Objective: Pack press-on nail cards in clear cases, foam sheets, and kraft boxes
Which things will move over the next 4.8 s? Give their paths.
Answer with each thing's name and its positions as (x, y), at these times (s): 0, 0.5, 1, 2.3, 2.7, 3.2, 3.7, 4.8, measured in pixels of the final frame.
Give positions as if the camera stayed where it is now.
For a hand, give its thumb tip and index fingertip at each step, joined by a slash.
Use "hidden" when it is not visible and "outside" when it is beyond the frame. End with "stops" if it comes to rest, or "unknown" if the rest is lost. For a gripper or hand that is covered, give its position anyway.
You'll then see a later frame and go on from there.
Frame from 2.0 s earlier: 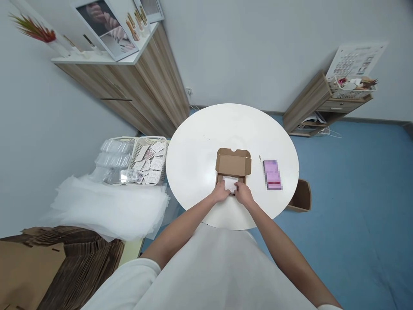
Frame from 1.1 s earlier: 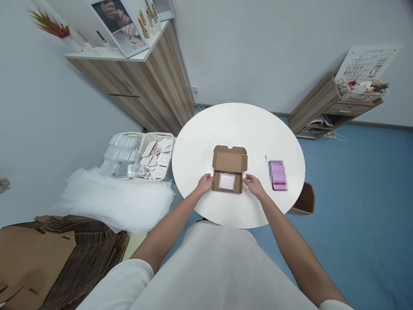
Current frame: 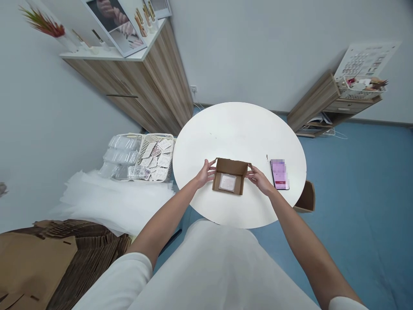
kraft cardboard mailer box: (230, 176) (231, 180) (233, 181) (231, 184) (229, 182) (230, 181) (230, 181) (229, 184)
left hand: (206, 160)/(216, 161) (212, 170)/(219, 172) (222, 185)/(221, 176) (222, 192)/(221, 184) (219, 182)/(217, 182) (217, 179)/(216, 174) (217, 179)/(218, 171) (216, 182)/(215, 178)
right hand: (251, 176)/(247, 165) (256, 174)/(247, 173) (251, 180)/(246, 177) (246, 187)/(246, 182) (244, 179)/(243, 178) (246, 177)/(249, 184) (247, 178)/(243, 177) (244, 186)/(244, 180)

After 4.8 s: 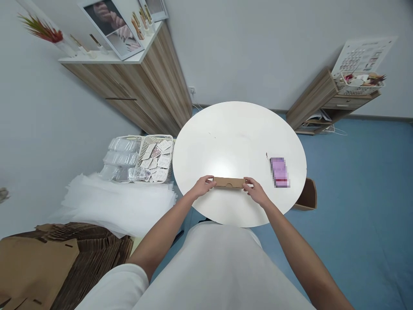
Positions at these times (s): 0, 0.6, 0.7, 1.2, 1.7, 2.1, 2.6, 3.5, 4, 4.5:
kraft cardboard mailer box: (228, 183) (236, 184) (237, 185) (237, 185) (237, 189) (272, 191) (360, 205) (345, 190) hidden hidden
left hand: (216, 182)/(215, 178) (228, 194)/(221, 184) (229, 195)/(220, 184) (231, 193)/(220, 183) (231, 196)/(222, 183) (262, 201)/(253, 182) (348, 206)/(331, 187) (301, 194)/(292, 185) (210, 217)/(206, 209) (186, 213)/(182, 207)
right hand: (244, 184)/(244, 179) (247, 193)/(250, 187) (248, 194)/(251, 186) (248, 190)/(250, 181) (250, 199)/(253, 186) (285, 203)/(289, 194) (368, 217)/(366, 215) (316, 193)/(310, 186) (227, 200)/(224, 196) (202, 194)/(199, 191)

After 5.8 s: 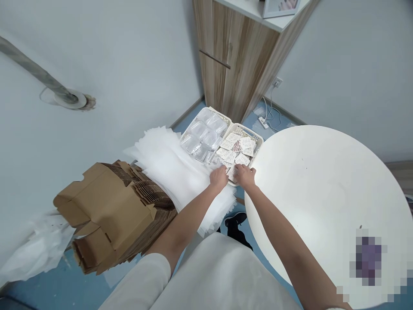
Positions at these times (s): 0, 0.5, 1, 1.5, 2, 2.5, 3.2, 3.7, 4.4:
press-on nail card: (231, 173) (228, 167) (254, 185) (307, 231) (336, 264) (334, 261) (337, 265) (329, 256) (277, 209)
left hand: (227, 176)/(226, 170) (216, 170)/(217, 171) (247, 189)/(244, 189) (305, 239)/(298, 236) (334, 270)/(325, 257) (331, 258)/(327, 250) (328, 274)/(341, 251) (323, 266)/(334, 246) (271, 216)/(274, 201)
right hand: (237, 174)/(236, 168) (237, 168)/(234, 167) (264, 193)/(266, 181) (329, 244)/(323, 231) (364, 281)/(354, 265) (361, 281)/(350, 267) (361, 273)/(351, 262) (337, 275)/(343, 253) (284, 222)/(287, 206)

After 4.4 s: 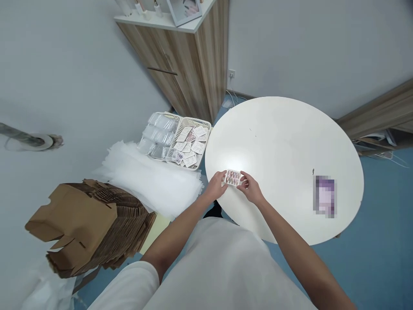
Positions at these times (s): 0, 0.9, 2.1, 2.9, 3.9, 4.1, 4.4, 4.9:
press-on nail card: (233, 178) (220, 170) (220, 161) stops
left hand: (227, 185)/(228, 172) (215, 178)/(215, 165) (216, 172)/(216, 159) (210, 186)/(208, 176) (158, 183)/(158, 175) (161, 170)/(160, 163) (164, 162)/(162, 153) (161, 163)/(157, 155)
right hand: (239, 187)/(240, 173) (222, 179)/(229, 167) (220, 171)/(227, 159) (233, 178)/(234, 170) (178, 169)/(178, 162) (177, 161)/(178, 153) (173, 155)/(174, 149) (166, 150)/(173, 148)

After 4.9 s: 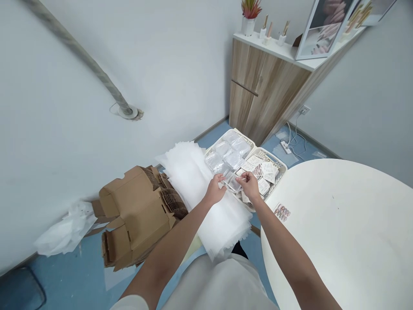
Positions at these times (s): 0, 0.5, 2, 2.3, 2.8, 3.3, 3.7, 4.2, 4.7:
clear hinged plastic case: (232, 181) (233, 221) outside outside outside outside outside outside outside
left hand: (225, 187)/(224, 176) (225, 221)/(224, 207) outside outside outside outside outside outside outside
right hand: (237, 178)/(242, 176) (250, 215)/(249, 215) outside outside outside outside outside outside outside

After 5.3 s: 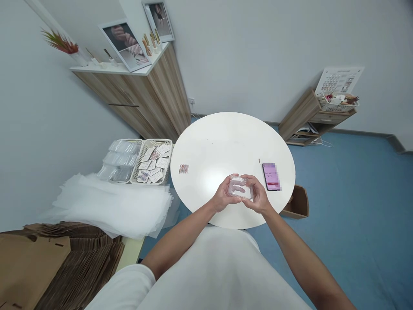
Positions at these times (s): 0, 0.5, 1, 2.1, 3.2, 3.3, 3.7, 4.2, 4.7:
left hand: (242, 201)/(239, 177) (237, 196)/(235, 178) (236, 195)/(234, 191) (226, 195)/(228, 192) (226, 202)/(225, 195) (224, 203)/(223, 196) (191, 191)/(191, 185) (180, 175)/(180, 163) (180, 174)/(182, 166)
right hand: (242, 200)/(247, 188) (248, 195)/(249, 183) (253, 180)/(247, 179) (240, 197)/(238, 192) (241, 203)/(241, 198) (243, 202)/(243, 197) (217, 193)/(216, 187) (189, 176)/(190, 167) (189, 175)/(190, 167)

